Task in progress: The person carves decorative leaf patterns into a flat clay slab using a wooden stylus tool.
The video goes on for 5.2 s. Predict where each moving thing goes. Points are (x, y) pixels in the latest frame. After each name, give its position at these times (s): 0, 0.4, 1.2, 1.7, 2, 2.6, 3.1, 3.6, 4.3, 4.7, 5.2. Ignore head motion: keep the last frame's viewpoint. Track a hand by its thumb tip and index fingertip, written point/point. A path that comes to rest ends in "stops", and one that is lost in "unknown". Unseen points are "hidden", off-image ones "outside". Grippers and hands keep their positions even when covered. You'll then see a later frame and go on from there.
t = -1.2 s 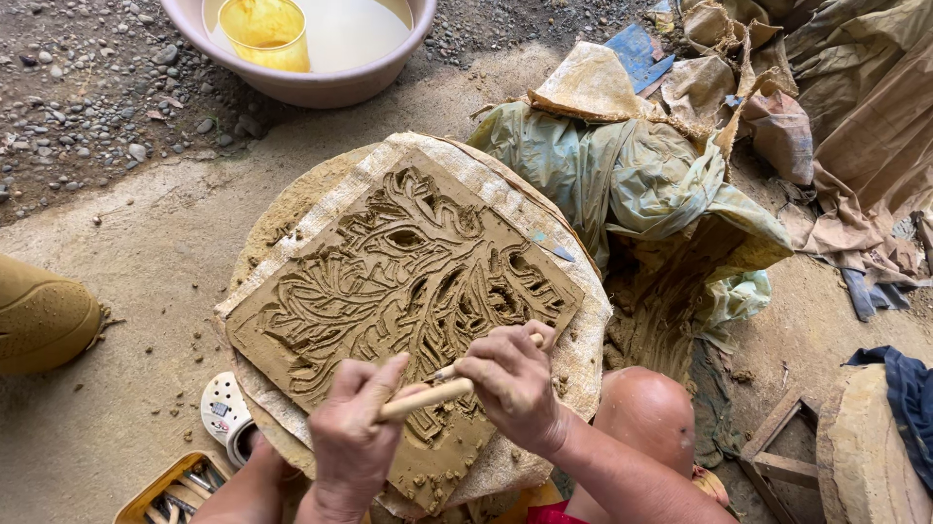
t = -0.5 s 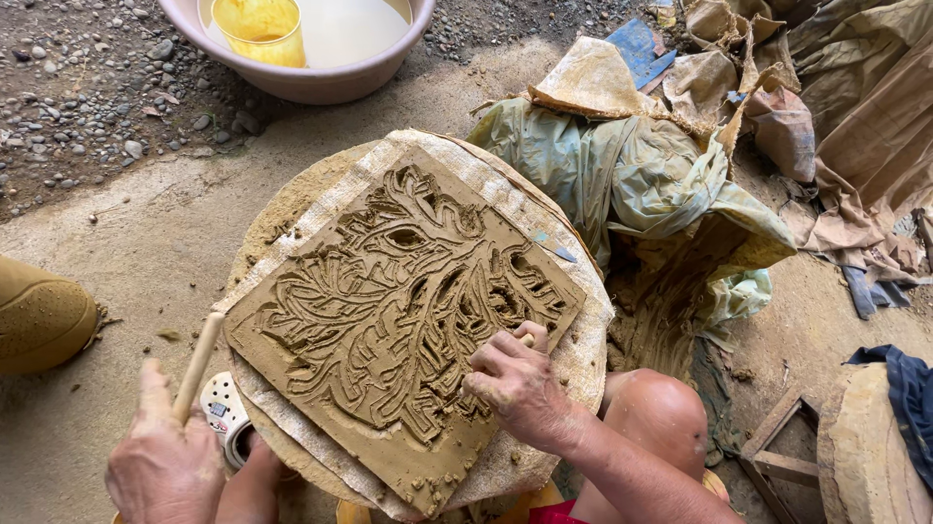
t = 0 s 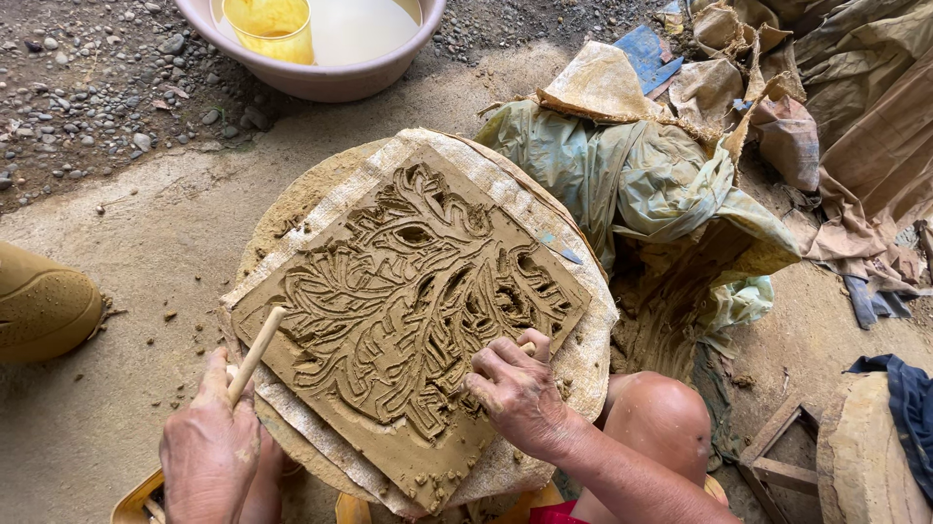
thick wooden carving tool: (254, 358) (273, 363) (436, 404) (273, 367) (134, 375) (393, 389) (455, 420) (149, 348) (140, 343) (91, 409) (75, 404)
thin metal-tipped wooden stylus: (513, 357) (509, 352) (491, 365) (534, 353) (515, 360) (500, 356) (510, 368) (588, 265) (587, 285) (611, 279) (600, 279)
left hand: (245, 393)/(223, 358) (262, 392)/(241, 360) (433, 389)/(416, 357) (252, 367)/(251, 357) (166, 381)/(167, 376) (389, 381)/(384, 362) (432, 388)/(428, 367) (200, 356)/(214, 333) (184, 330)/(209, 305) (104, 373)/(140, 384) (79, 389)/(116, 374)
right hand: (483, 376)/(471, 385) (490, 381)/(471, 389) (462, 381)/(464, 369) (487, 373)/(492, 371) (488, 381)/(482, 394) (472, 371)/(473, 359) (486, 384)/(485, 372) (592, 273)/(591, 262) (597, 272)/(591, 256) (601, 276)/(601, 257) (595, 278)/(584, 277)

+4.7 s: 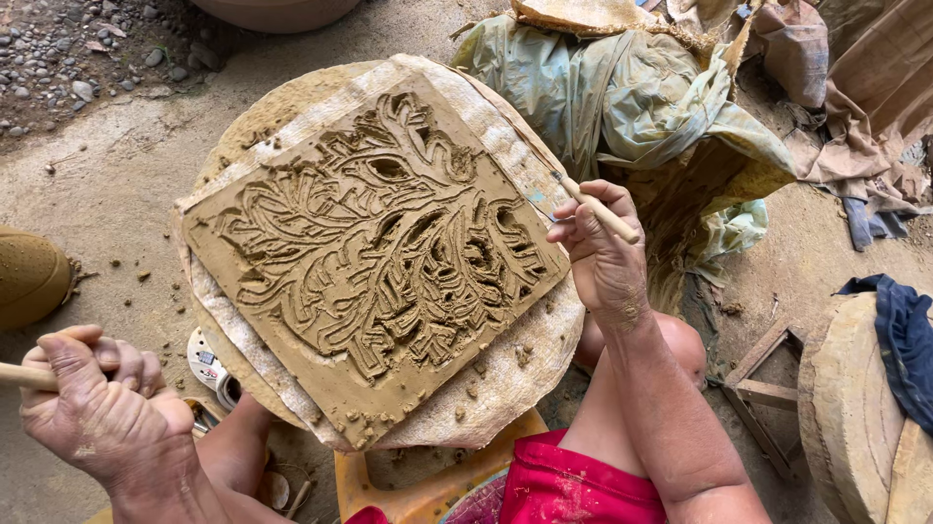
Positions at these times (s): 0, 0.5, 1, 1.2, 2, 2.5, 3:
thick wooden carving tool: (36, 378) (19, 374) (27, 385) (9, 401) (70, 309) (102, 315) (60, 332)
thin metal-tipped wooden stylus: (598, 211) (585, 212) (565, 230) (559, 234) (510, 233) (450, 230) (512, 204)
carved square clay slab: (376, 253) (378, 254) (380, 254) (376, 248) (375, 246) (386, 249) (396, 250)
round turntable covered with sackcloth: (383, 255) (383, 262) (377, 269) (375, 268) (378, 269) (392, 275) (400, 278)
left hand: (44, 340)/(91, 349) (19, 358)/(63, 340) (72, 350)/(99, 355) (29, 370)/(108, 386) (108, 335)/(114, 318) (115, 334)/(115, 316) (80, 358)/(21, 335)
right hand: (586, 208)/(586, 188) (580, 211)/(569, 212) (542, 228)/(546, 221) (537, 230)/(544, 230) (511, 244)/(509, 225) (485, 247)/(465, 218) (519, 238)/(500, 214)

